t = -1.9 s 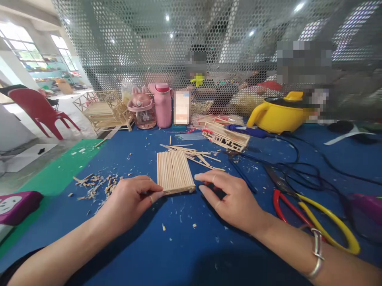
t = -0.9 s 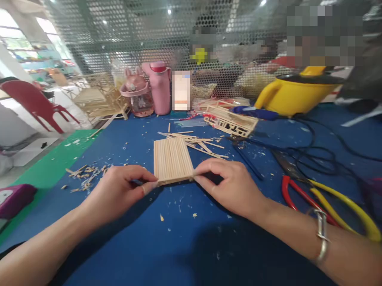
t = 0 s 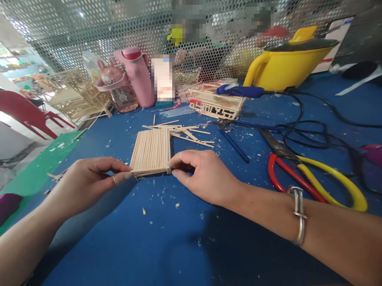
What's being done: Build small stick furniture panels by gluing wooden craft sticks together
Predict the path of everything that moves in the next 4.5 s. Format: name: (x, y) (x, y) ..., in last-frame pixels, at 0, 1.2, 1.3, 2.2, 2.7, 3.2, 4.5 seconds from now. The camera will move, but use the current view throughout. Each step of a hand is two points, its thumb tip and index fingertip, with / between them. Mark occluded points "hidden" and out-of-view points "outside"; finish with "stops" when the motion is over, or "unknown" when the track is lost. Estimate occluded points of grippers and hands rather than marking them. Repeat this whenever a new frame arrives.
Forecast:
wooden stick panel: (152, 152) (155, 151) (155, 152) (152, 150) (151, 148) (143, 150) (143, 149)
thin wooden stick: (150, 170) hidden hidden hidden hidden hidden (133, 169)
left hand: (131, 174)/(129, 173) (132, 171)/(132, 162) (134, 171)/(133, 160) (129, 160)/(138, 147) (127, 156)/(137, 143) (122, 161)/(128, 149) (117, 157)/(133, 157)
right hand: (179, 169)/(168, 170) (201, 147)/(191, 135) (204, 142)/(192, 128) (181, 143)/(172, 134) (190, 137)/(181, 131) (148, 180)/(140, 166) (148, 173)/(134, 176)

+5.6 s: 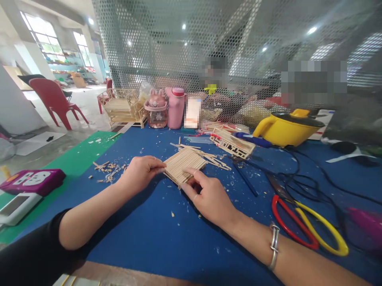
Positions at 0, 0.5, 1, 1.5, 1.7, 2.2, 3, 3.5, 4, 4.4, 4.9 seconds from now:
thin wooden stick: (173, 178) (180, 179) (182, 181) (177, 179) (179, 180) (181, 181) (181, 180) (180, 181) (182, 181) (197, 177) (197, 180)
left hand: (165, 167)/(168, 167) (169, 172)/(169, 172) (171, 176)/(171, 175) (162, 176)/(166, 171) (166, 175)/(169, 176) (168, 175)/(169, 177) (168, 176)/(168, 177) (168, 175)/(168, 177) (175, 178)/(174, 171) (195, 178)/(198, 180) (203, 177)/(203, 180)
right hand: (184, 182)/(181, 173) (202, 178)/(191, 173) (195, 185)/(191, 186) (195, 184)/(192, 187) (195, 184)/(192, 187) (198, 187)/(193, 183) (195, 189)/(195, 183) (196, 185)/(192, 186) (196, 183)/(193, 187) (202, 178)/(197, 179) (285, 204)/(287, 203)

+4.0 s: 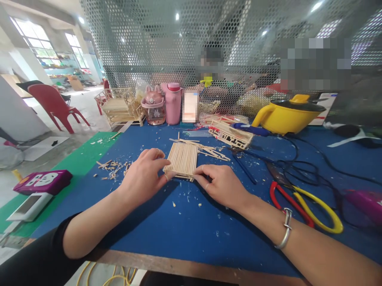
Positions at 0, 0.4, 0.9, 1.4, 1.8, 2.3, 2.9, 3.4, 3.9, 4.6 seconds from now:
thin wooden stick: (181, 174) (195, 169) (193, 171) (195, 172) (192, 177) hidden hidden (200, 188) (194, 179) hidden
red and yellow scissors: (289, 190) (289, 190) (289, 191) (289, 213) (221, 194) (218, 195) (221, 200) (222, 203) (220, 194) (216, 198)
left hand: (174, 171)/(173, 165) (193, 170)/(196, 172) (198, 167)/(200, 171) (202, 170)/(200, 177) (199, 176)/(200, 184) (201, 180)/(206, 185) (201, 185)/(205, 186) (205, 185)/(205, 194) (201, 177)/(198, 177) (203, 186)/(199, 182)
right hand: (195, 175)/(192, 179) (200, 169)/(195, 171) (282, 189)/(285, 188) (286, 229)/(273, 197) (220, 205)/(204, 178) (224, 208)/(206, 177) (224, 210)/(207, 179) (223, 206)/(205, 191) (222, 202)/(209, 173) (218, 209)/(202, 180)

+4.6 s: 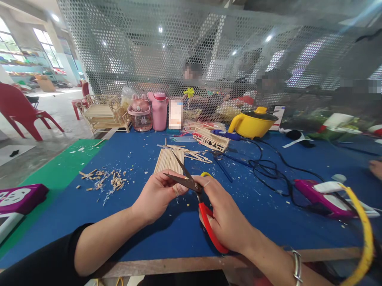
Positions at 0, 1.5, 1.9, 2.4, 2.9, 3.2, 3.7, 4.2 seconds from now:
wooden stick panel: (169, 163) (169, 163) (169, 165) (173, 165) (174, 164) (176, 164) (177, 166) (178, 167)
thin wooden stick: hidden (172, 172) (175, 171) (175, 177) (176, 178) (177, 178) (179, 178) (180, 180)
red and yellow scissors: (201, 196) (251, 184) stops
left hand: (190, 186)/(187, 183) (171, 171)/(176, 160) (159, 179)/(153, 169) (167, 183)/(162, 178) (165, 178)/(167, 179) (165, 178)/(167, 180) (169, 179)/(169, 180) (171, 181)/(169, 183)
right hand: (203, 206)/(189, 181) (181, 174)/(178, 178) (189, 173)/(185, 176) (187, 176)/(184, 179) (188, 176)/(185, 179) (189, 175)/(186, 177) stops

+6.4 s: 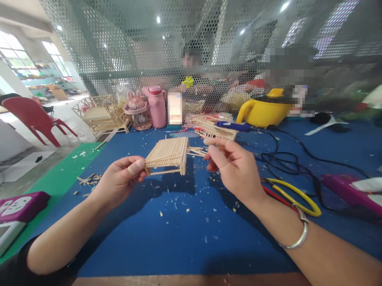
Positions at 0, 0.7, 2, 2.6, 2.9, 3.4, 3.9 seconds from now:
wooden stick panel: (168, 154) (174, 157) (177, 169) stops
thin wooden stick: (163, 162) (165, 165) (179, 185) stops
left hand: (146, 160)/(144, 167) (153, 164)/(149, 170) (162, 189)/(167, 185) (165, 188)/(165, 188) (166, 188)/(164, 190) (166, 188)/(164, 190) (166, 189)/(164, 183)
right hand: (209, 148)/(204, 145) (204, 172)/(204, 176) (195, 183)/(191, 186) (194, 184)/(191, 186) (193, 186)/(192, 188) (195, 182)/(193, 187) (194, 183)/(193, 186)

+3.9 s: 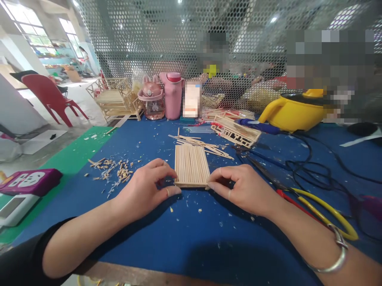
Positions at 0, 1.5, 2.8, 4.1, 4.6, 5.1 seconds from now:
thin wooden stick: (192, 184) hidden (179, 163) (179, 164) (177, 164) (175, 158)
blue hot glue gun: (260, 127) (282, 101) (255, 182) (233, 177) (233, 175) (229, 174)
left hand: (181, 186)/(178, 179) (190, 177)/(194, 182) (174, 168)/(176, 169) (175, 168)/(177, 171) (175, 168)/(177, 171) (173, 164)/(174, 167)
right hand: (211, 184)/(209, 188) (273, 116)/(264, 128) (259, 198)/(249, 189) (236, 191)/(225, 177) (235, 188)/(228, 179) (228, 187)/(218, 174)

